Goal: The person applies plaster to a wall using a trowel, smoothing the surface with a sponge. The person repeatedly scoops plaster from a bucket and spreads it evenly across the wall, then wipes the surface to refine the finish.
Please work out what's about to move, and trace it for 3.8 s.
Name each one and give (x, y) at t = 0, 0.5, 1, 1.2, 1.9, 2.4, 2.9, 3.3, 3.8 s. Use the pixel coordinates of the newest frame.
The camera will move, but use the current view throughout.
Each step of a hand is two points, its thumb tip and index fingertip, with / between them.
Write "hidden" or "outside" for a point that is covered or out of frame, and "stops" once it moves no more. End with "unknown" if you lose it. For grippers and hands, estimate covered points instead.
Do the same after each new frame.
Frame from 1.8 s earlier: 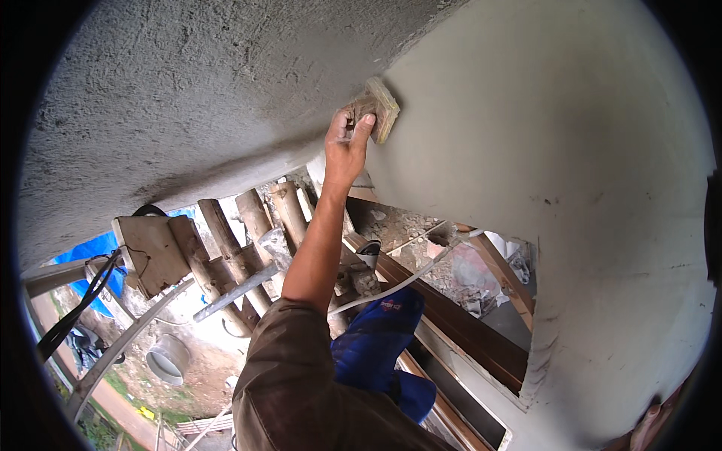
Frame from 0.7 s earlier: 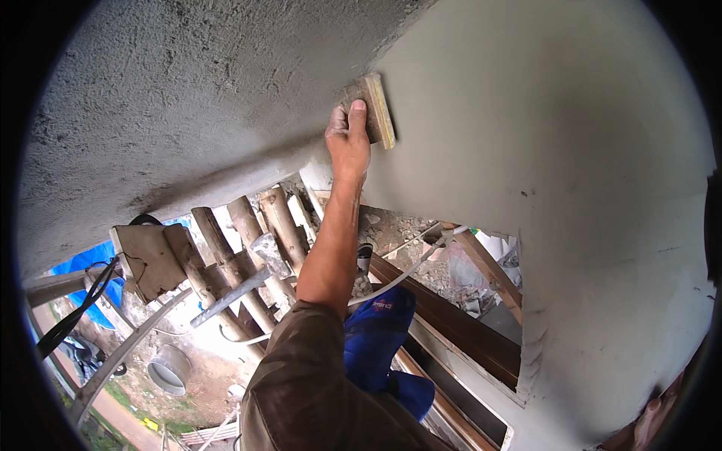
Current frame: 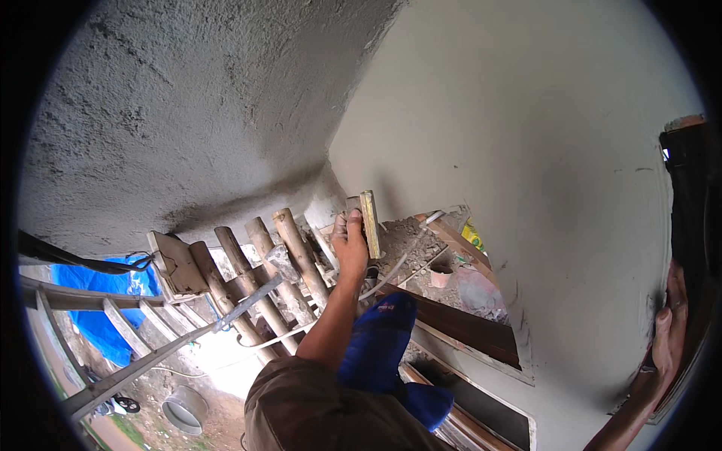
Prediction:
wooden float with yellow sponge pad: (365, 223) (439, 335) (488, 450) outside outside outside outside (484, 440) (434, 431)
left hand: (353, 210)/(361, 210) (430, 320)/(442, 315) (494, 438)/(486, 448) (489, 450)/outside (467, 398)/(455, 400) (459, 405)/(448, 402) (448, 406)/(439, 407) (470, 431)/(464, 433) (418, 422)/(444, 415)
right hand: (664, 315)/(668, 257) (514, 424)/(520, 393) outside/(501, 439) outside outside outside outside outside/(511, 431) (456, 426)/(461, 407)

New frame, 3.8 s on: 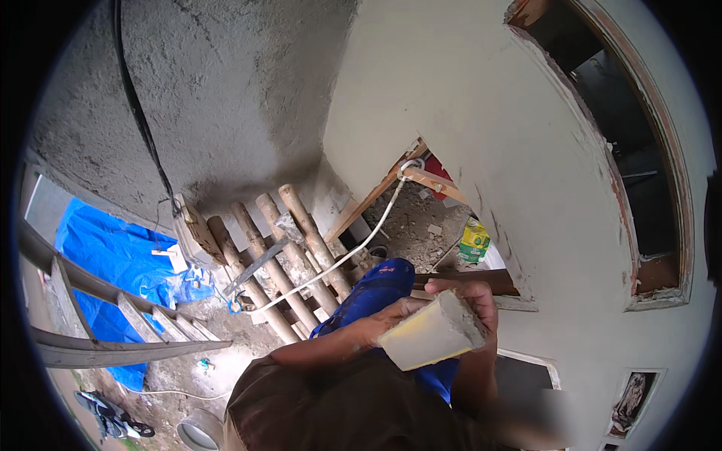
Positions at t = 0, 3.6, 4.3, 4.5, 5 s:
wooden float with yellow sponge pad: (433, 331) (335, 137) (452, 24) (384, 84) (379, 24)
left hand: (414, 319)/(442, 319) (322, 132)/(333, 138) (442, 22)/(427, 32) (385, 79)/(375, 86) (380, 29)/(359, 31)

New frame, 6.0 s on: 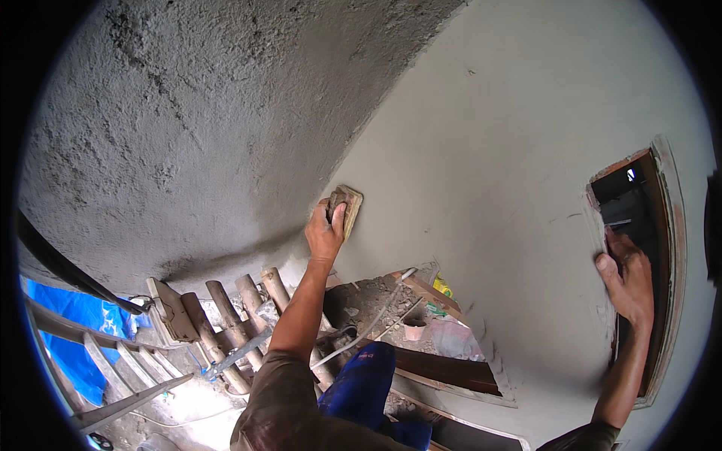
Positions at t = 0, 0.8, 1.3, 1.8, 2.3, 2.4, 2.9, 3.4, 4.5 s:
wooden float with yellow sponge pad: (344, 212) (372, 176) (344, 199) (370, 153) (425, 90) (397, 124) (443, 75) (365, 177) (377, 145)
left hand: (345, 197)/(331, 191) (373, 171)/(355, 162) (346, 186)/(329, 181) (372, 150)/(352, 143) (421, 94)/(395, 79) (397, 123)/(373, 112) (442, 69)/(414, 54) (362, 173)/(343, 168) (379, 144)/(361, 136)

